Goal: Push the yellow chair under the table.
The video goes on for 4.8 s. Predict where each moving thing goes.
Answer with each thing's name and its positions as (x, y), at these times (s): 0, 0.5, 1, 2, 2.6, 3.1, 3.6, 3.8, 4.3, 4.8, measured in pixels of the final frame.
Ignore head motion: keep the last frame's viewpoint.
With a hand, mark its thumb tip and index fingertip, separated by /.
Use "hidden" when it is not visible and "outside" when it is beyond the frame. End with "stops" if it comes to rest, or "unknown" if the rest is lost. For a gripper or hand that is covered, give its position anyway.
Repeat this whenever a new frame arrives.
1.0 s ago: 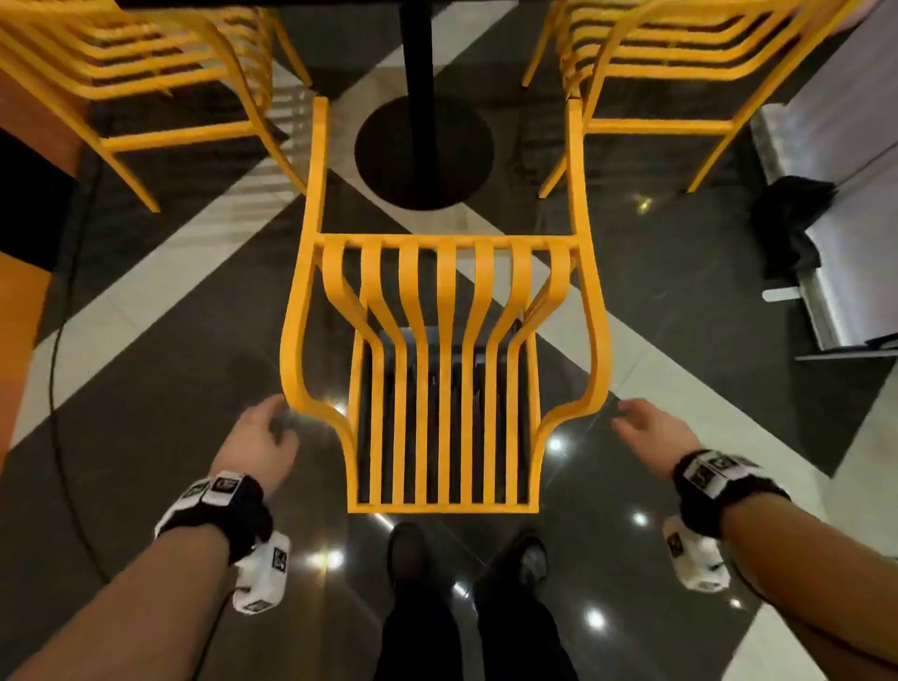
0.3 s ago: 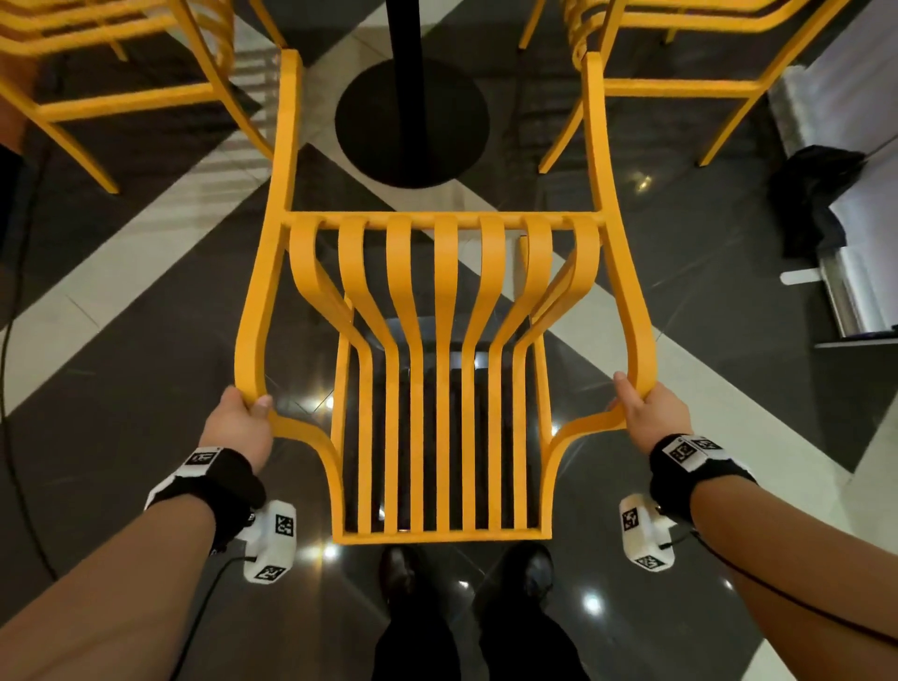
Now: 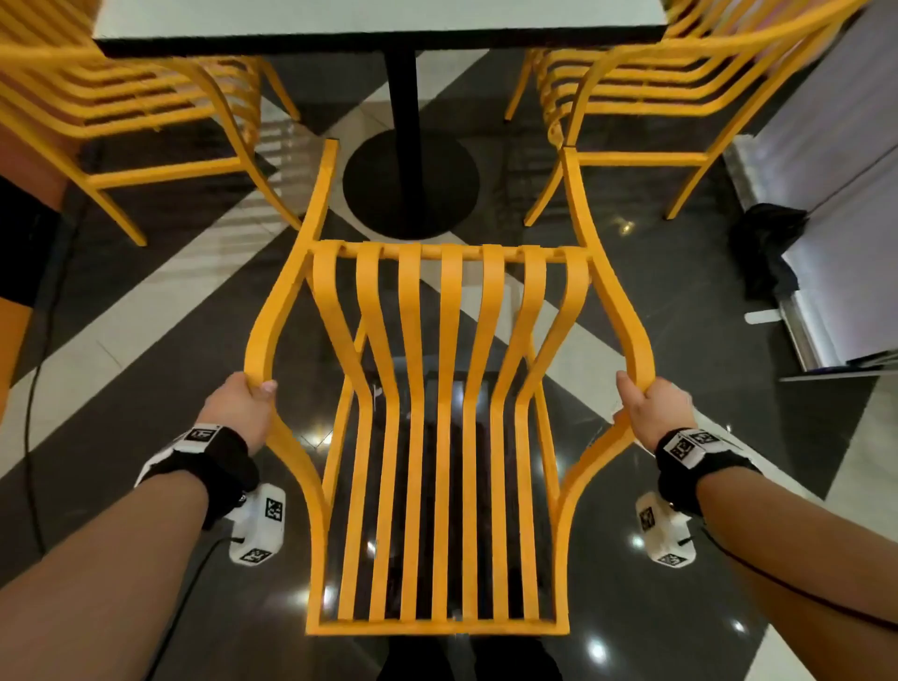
yellow slatted armchair: (445, 393) (448, 403) (451, 404) (436, 367) (422, 274) (420, 261) (414, 231) (413, 222) (415, 223) (391, 229)
left hand: (268, 378)/(259, 399) (261, 405)/(260, 390) (315, 604)/(291, 617) (233, 569)/(220, 592) (132, 296)/(153, 329) (198, 261)/(144, 264) (211, 173)/(138, 179) (215, 146)/(145, 152) (217, 128)/(170, 138) unknown
right hand: (618, 370)/(623, 413) (644, 265)/(659, 302) (640, 236)/(652, 265) (648, 532)/(660, 542) (644, 291)/(635, 327) (607, 230)/(627, 258) (590, 172)/(620, 178) (582, 146)/(616, 152) (579, 123)/(616, 138) unknown

